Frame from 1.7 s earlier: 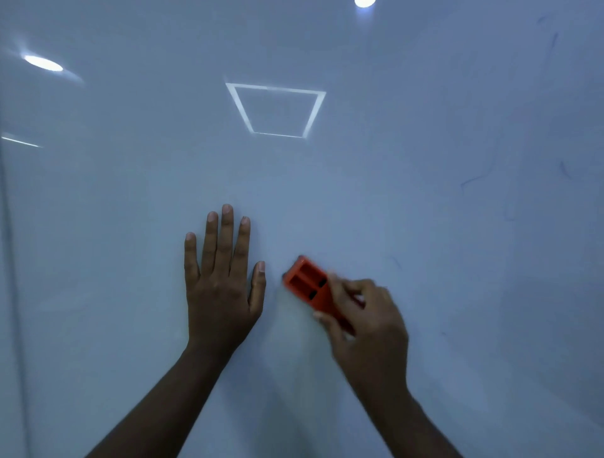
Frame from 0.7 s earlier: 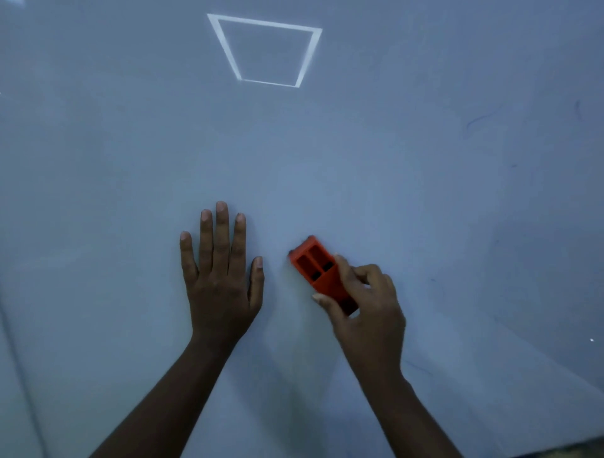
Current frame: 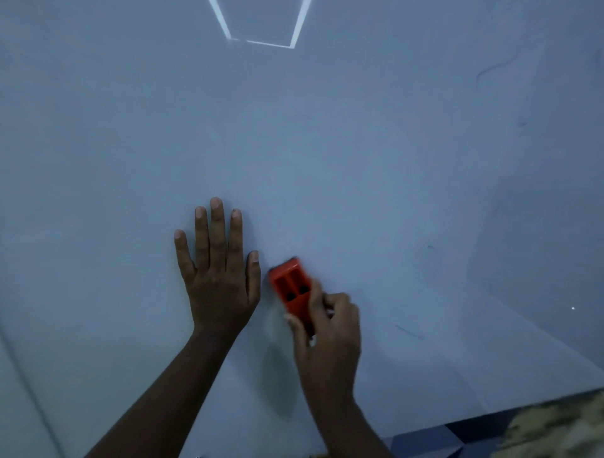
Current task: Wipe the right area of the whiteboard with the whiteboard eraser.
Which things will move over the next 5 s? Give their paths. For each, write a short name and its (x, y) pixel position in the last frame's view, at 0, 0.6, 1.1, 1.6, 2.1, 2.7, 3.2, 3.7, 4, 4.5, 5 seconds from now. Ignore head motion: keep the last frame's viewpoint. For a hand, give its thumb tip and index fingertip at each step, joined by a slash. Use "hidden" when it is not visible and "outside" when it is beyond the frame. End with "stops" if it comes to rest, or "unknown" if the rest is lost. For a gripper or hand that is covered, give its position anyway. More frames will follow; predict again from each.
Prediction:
red whiteboard eraser: (297, 297) (396, 301) (319, 289) (328, 379) (346, 412) (318, 394) (295, 457) (311, 377) (333, 410) (368, 444) (336, 447)
left hand: (246, 249)/(224, 210) (246, 272)/(227, 237) (251, 282)/(233, 248) (254, 297)/(238, 264) (261, 313)/(243, 282) (269, 342)/(256, 312) (271, 368)/(261, 336) (271, 389)/(266, 358) (270, 396)/(267, 367) (311, 417)/(312, 384) (284, 435)/(289, 396)
right hand: (292, 312)/(316, 282) (385, 309)/(413, 294) (305, 297)/(340, 271) (315, 386)/(344, 370) (344, 404)/(339, 413) (316, 391)/(312, 401) (297, 449)/outside (308, 380)/(314, 372) (334, 407)/(332, 407) (370, 443)/(365, 456) (334, 445)/(331, 455)

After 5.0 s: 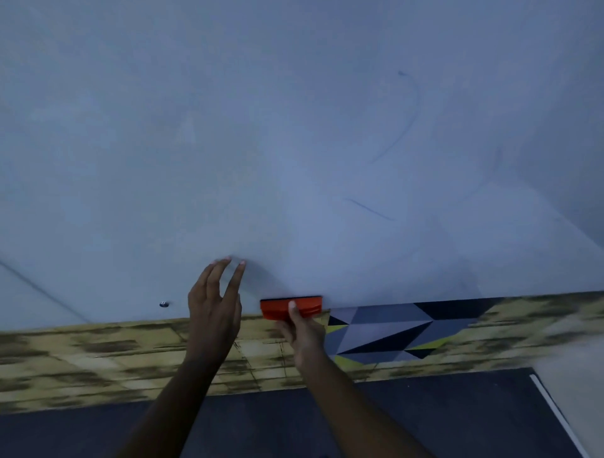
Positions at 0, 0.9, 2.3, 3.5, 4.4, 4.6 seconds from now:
red whiteboard eraser: (292, 308) (357, 273) (377, 218) (334, 232) (359, 119) (322, 108)
left hand: (229, 293)/(233, 262) (246, 294)/(241, 256) (282, 261)/(278, 230) (267, 211)/(258, 176) (277, 106)/(245, 43) (279, 109)/(245, 42)
right hand: (288, 306)/(288, 313) (358, 272)/(358, 275) (362, 241)/(387, 202) (327, 246)/(341, 208) (347, 133)/(387, 87) (308, 124)/(343, 66)

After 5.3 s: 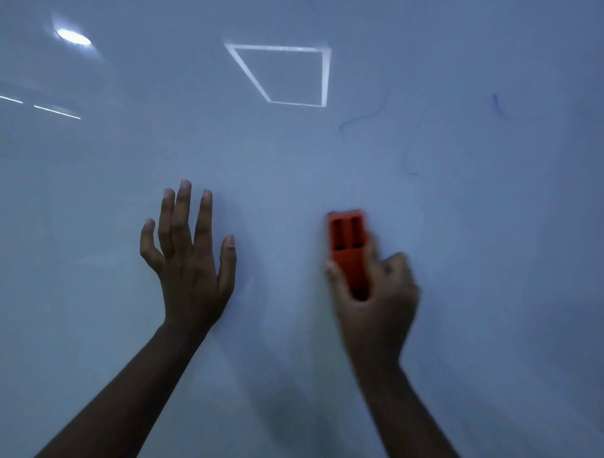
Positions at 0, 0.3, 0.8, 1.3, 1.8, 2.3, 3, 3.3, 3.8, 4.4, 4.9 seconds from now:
red whiteboard eraser: (350, 254) (258, 265) (436, 203) (265, 175) (417, 112) (260, 85) outside outside outside outside outside
left hand: (219, 235)/(195, 195) (212, 237)/(194, 196) (248, 194)/(229, 146) (245, 196)/(222, 150) (214, 98)/(183, 42) (216, 105)/(185, 42) (216, 94)/(187, 31) (220, 18)/outside (218, 16)/outside (223, 18)/outside (220, 15)/outside
right hand: (320, 270)/(355, 242) (248, 278)/(278, 240) (428, 197)/(481, 170) (254, 184)/(285, 138) (409, 109)/(453, 71) (250, 95)/(281, 45) outside outside outside outside outside

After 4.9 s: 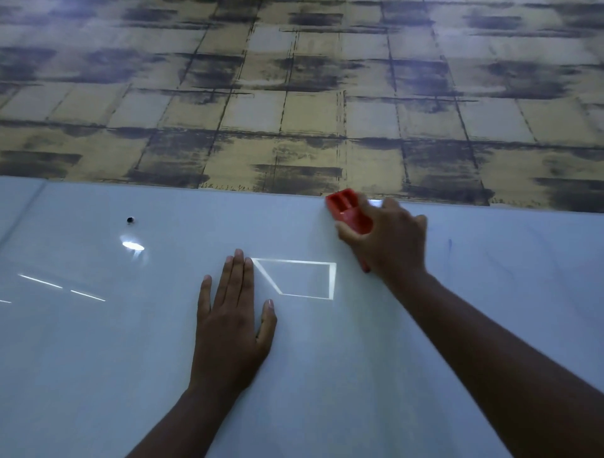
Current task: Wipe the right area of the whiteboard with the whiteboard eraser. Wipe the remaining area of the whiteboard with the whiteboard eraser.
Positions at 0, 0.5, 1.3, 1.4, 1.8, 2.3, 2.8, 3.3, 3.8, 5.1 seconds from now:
red whiteboard eraser: (353, 222) (353, 270) (486, 252) (430, 266) (461, 255) (532, 271) (449, 283) (583, 253) (467, 351) outside
left hand: (263, 303)/(243, 260) (355, 307)/(332, 265) (388, 323)/(375, 278) (387, 324)/(374, 280) (386, 325)/(372, 281) (389, 337)/(372, 292) (391, 342)/(373, 296) (392, 345)/(375, 300) (393, 366)/(374, 316) outside/(374, 419)
right hand: (342, 220)/(363, 192) (353, 273)/(373, 236) (468, 252)/(492, 226) (425, 272)/(446, 239) (451, 260)/(466, 223) (508, 262)/(537, 240) (447, 291)/(450, 245) (564, 249)/(597, 226) (466, 365)/(471, 313) outside

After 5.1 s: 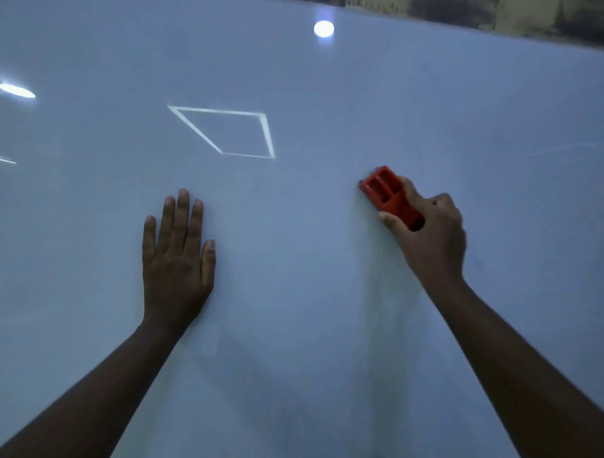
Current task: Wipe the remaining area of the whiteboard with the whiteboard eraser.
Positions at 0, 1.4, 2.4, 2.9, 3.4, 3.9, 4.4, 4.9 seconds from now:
red whiteboard eraser: (394, 200) (392, 278) (334, 416) (330, 395) outside outside outside outside
left hand: (202, 242)/(186, 202) (218, 308)/(198, 273) (218, 359)/(201, 326) (220, 381)/(205, 347) (227, 419)/(210, 384) outside/(216, 421) outside/(220, 451) outside
right hand: (386, 218)/(410, 181) (368, 288)/(400, 263) (315, 441)/(339, 408) (316, 412)/(345, 380) outside outside outside outside

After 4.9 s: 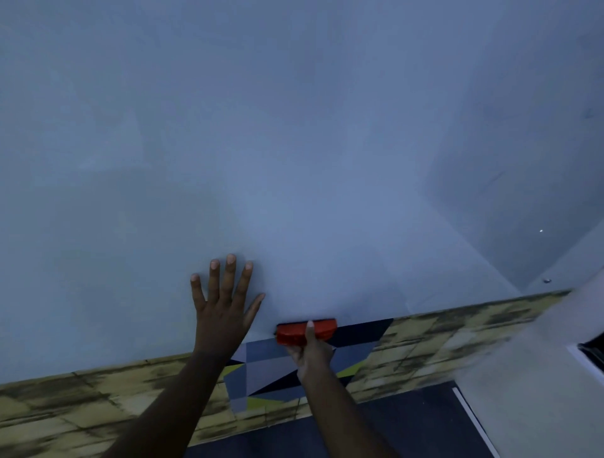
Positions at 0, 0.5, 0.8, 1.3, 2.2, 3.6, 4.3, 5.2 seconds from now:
red whiteboard eraser: (306, 331) (358, 297) (368, 289) (361, 331) (316, 288) (422, 306) (486, 261) (539, 218)
left hand: (259, 291)/(242, 261) (245, 316)/(244, 284) (262, 302)/(260, 274) (277, 346)/(289, 310) (297, 338)/(287, 318) (362, 313)/(357, 289) (365, 291)/(360, 268) (378, 200)/(371, 179)
right hand: (307, 326)/(302, 334) (374, 283)/(364, 292) (375, 280)/(365, 289) (369, 319)/(361, 332) (314, 299)/(316, 271) (421, 305)/(418, 312) (479, 258)/(493, 254) (553, 217)/(545, 213)

